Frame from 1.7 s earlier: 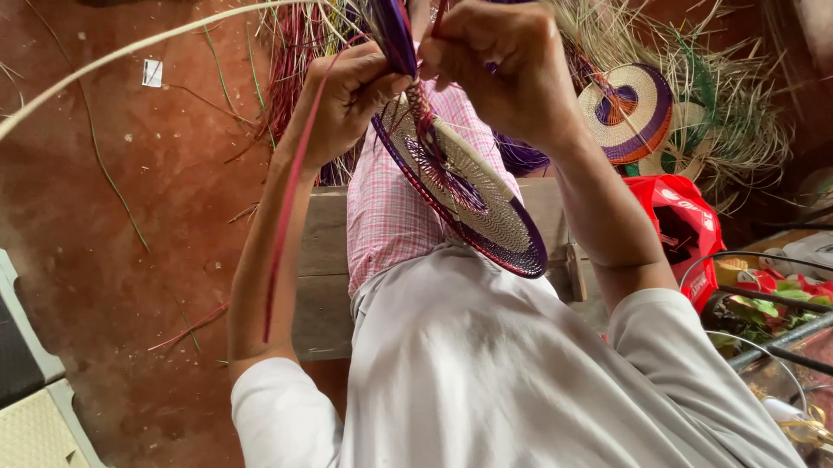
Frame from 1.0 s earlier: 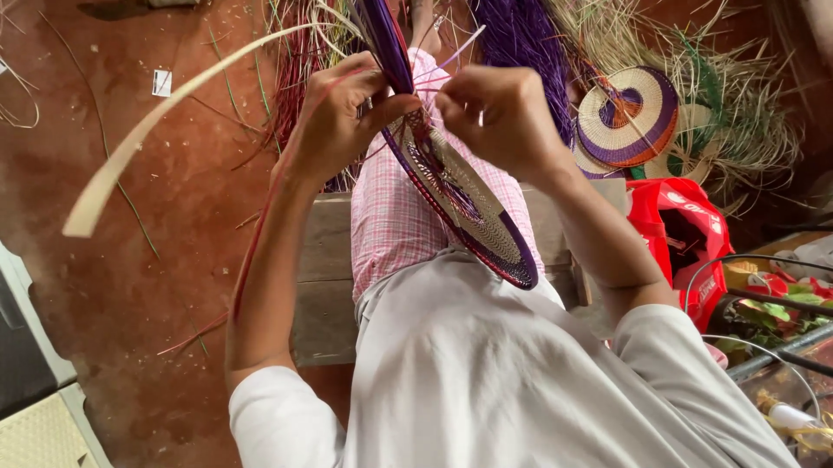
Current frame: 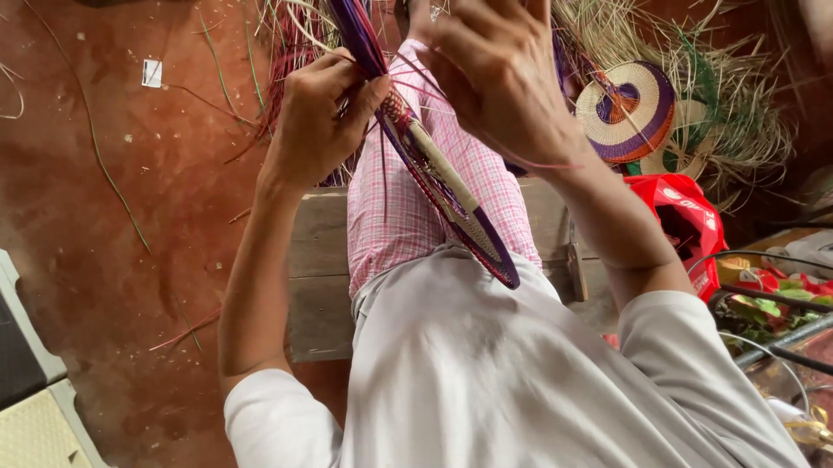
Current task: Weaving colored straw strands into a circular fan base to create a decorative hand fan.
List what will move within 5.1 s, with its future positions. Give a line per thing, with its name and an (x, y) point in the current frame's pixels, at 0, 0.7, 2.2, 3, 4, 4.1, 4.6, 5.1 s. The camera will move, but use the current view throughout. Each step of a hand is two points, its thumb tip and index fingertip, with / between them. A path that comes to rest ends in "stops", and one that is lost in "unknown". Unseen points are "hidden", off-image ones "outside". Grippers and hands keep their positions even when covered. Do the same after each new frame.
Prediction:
purple and cream woven straw fan: (436, 182) (428, 184) (436, 195) (439, 200) (454, 180) (455, 177) (484, 161) (468, 158)
left hand: (388, 78)/(378, 94) (385, 83)/(366, 81) (408, 95)/(405, 86) (440, 64)/(436, 69) (454, 78)/(428, 80) (457, 79)/(431, 75) (477, 70)/(477, 65) (437, 55)/(441, 47)

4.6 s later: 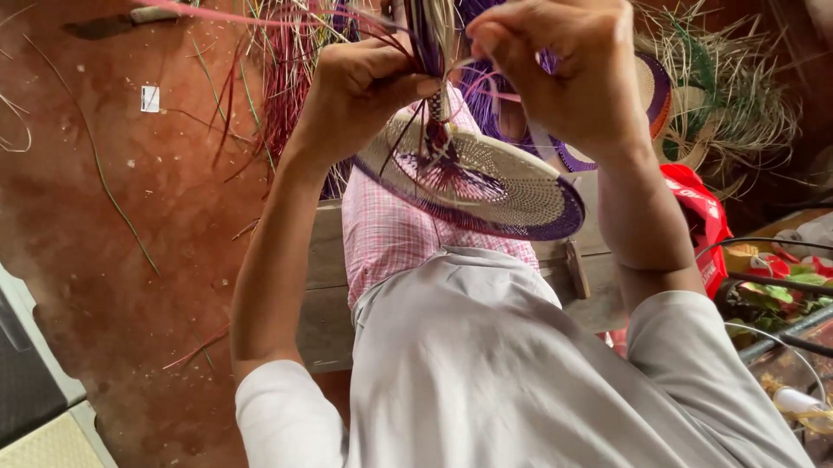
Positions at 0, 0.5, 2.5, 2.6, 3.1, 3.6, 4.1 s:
purple and cream woven straw fan: (456, 173) (443, 170) (436, 174) (438, 212) (435, 180) (430, 179) (429, 184)
left hand: (439, 85)/(440, 80) (403, 72)/(407, 63) (391, 76)/(398, 73) (394, 68)/(395, 68) (391, 86)/(385, 81) (363, 67)/(361, 89) (371, 85)/(352, 97)
right hand: (481, 21)/(475, 38) (415, 66)/(425, 48) unknown

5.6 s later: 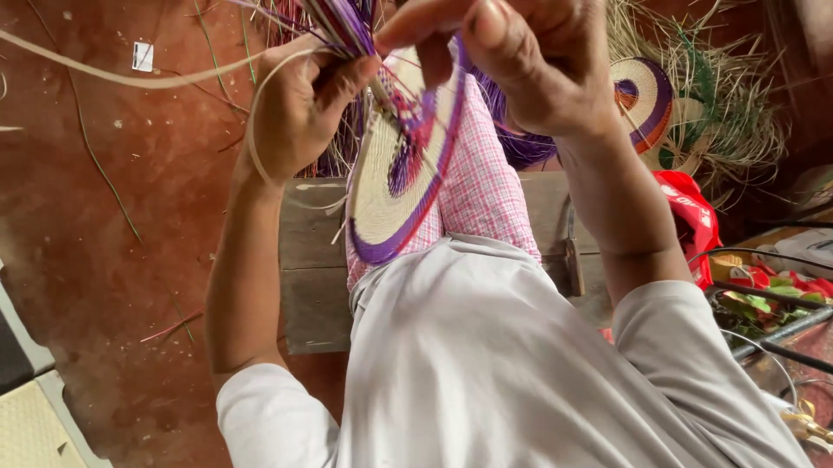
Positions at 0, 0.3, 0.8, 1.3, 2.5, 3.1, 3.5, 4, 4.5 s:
purple and cream woven straw fan: (407, 153) (432, 179) (431, 178) (431, 161) (462, 159) (464, 171) (445, 166) (448, 205) (434, 170)
left hand: (379, 65)/(369, 83) (406, 90)/(378, 115) (398, 73)/(358, 98) (396, 56)/(356, 98) (433, 80)/(443, 38) (423, 85)/(405, 83) (399, 88)/(385, 95) (392, 92)/(368, 100) (391, 85)/(365, 91)
right hand: (456, 21)/(393, 41) (403, 40)/(397, 34) (412, 129)/(418, 115) (420, 89)/(421, 96) (469, 49)/(481, 43) (440, 85)/(456, 96) (476, 37)/(448, 13) (377, 165)/(414, 157) (422, 55)/(420, 74)

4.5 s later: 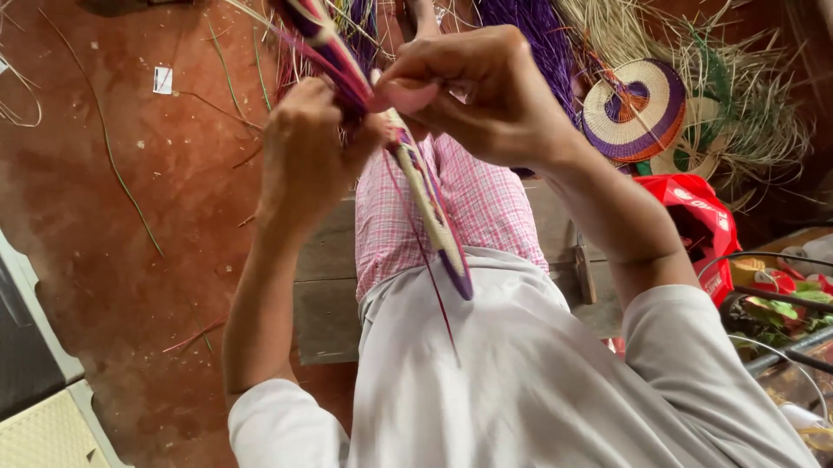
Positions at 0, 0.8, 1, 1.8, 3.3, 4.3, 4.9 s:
purple and cream woven straw fan: (423, 192) (434, 216) (450, 195) (470, 185) (482, 136) (452, 172) (446, 155)
left hand: (381, 110)/(358, 116) (384, 121)/(386, 97) (423, 86)/(421, 82) (467, 82)/(445, 77) (466, 35)/(474, 23) (406, 36)/(408, 42) (425, 63)/(403, 63)
right hand: (397, 91)/(400, 105) (392, 133)/(413, 146) (433, 91)/(440, 73) (484, 51)/(483, 62) (457, 77)/(474, 43) (406, 105)/(400, 103) (412, 47)/(433, 64)

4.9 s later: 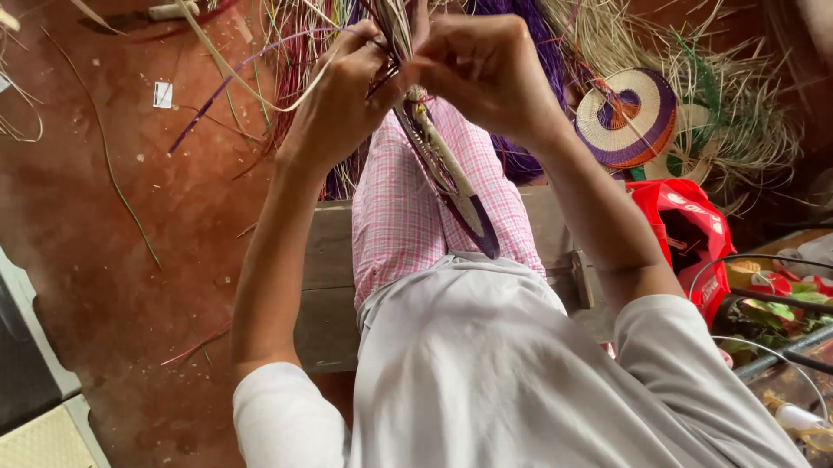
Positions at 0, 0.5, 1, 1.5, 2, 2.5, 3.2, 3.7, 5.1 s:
purple and cream woven straw fan: (440, 160) (446, 162) (444, 161) (444, 159) (444, 164) (444, 163) (434, 179) (422, 170) (432, 203)
left hand: (418, 72)/(397, 72) (418, 61)/(401, 69) (400, 64)/(401, 72) (413, 60)/(404, 74) (418, 65)/(411, 64) (415, 57)/(405, 73) (400, 70)/(391, 69) (381, 79)/(369, 79) (400, 80)/(385, 110)
right hand: (405, 57)/(425, 72) (414, 5)/(416, 16) (413, 46)/(408, 48) (437, 15)/(440, 23) (402, 11)/(440, 15) (433, 20)/(457, 16) (423, 201)/(392, 156) (402, 78)/(392, 92) (392, 146)/(389, 142)

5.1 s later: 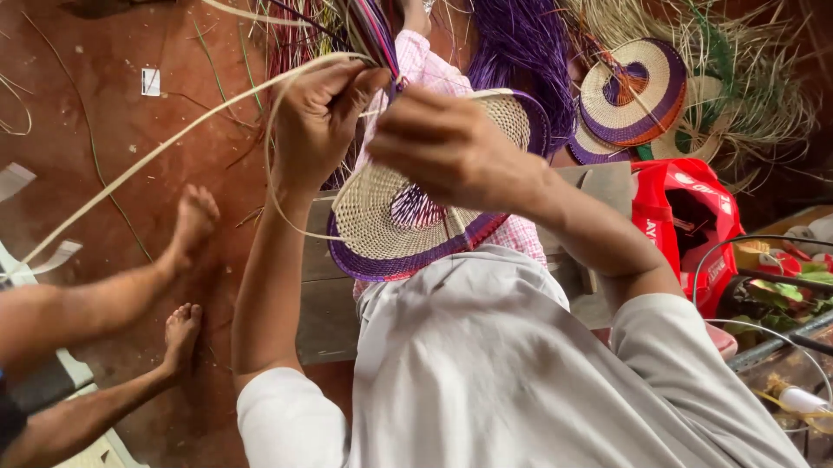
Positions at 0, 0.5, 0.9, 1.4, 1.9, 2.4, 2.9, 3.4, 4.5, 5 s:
purple and cream woven straw fan: (423, 205) (437, 192) (438, 192) (438, 192) (461, 179) (463, 209) (426, 185) (423, 205) (426, 198) (435, 185)
left hand: (383, 74)/(370, 106) (411, 101)/(381, 106) (411, 92)/(401, 105) (407, 81)/(368, 110) (439, 78)/(431, 79) (398, 57)/(396, 63) (364, 90)/(355, 94) (329, 64)/(313, 111) (370, 105)/(364, 85) (393, 77)/(383, 98)
right hand: (375, 149)/(372, 145) (405, 91)/(418, 93) (392, 26)/(395, 16) (406, 113)/(429, 106) outside/(588, 15) (383, 161)/(396, 121) (376, 50)/(357, 75) (345, 135)/(342, 138) (365, 115)/(366, 107) (382, 7)/(422, 38)

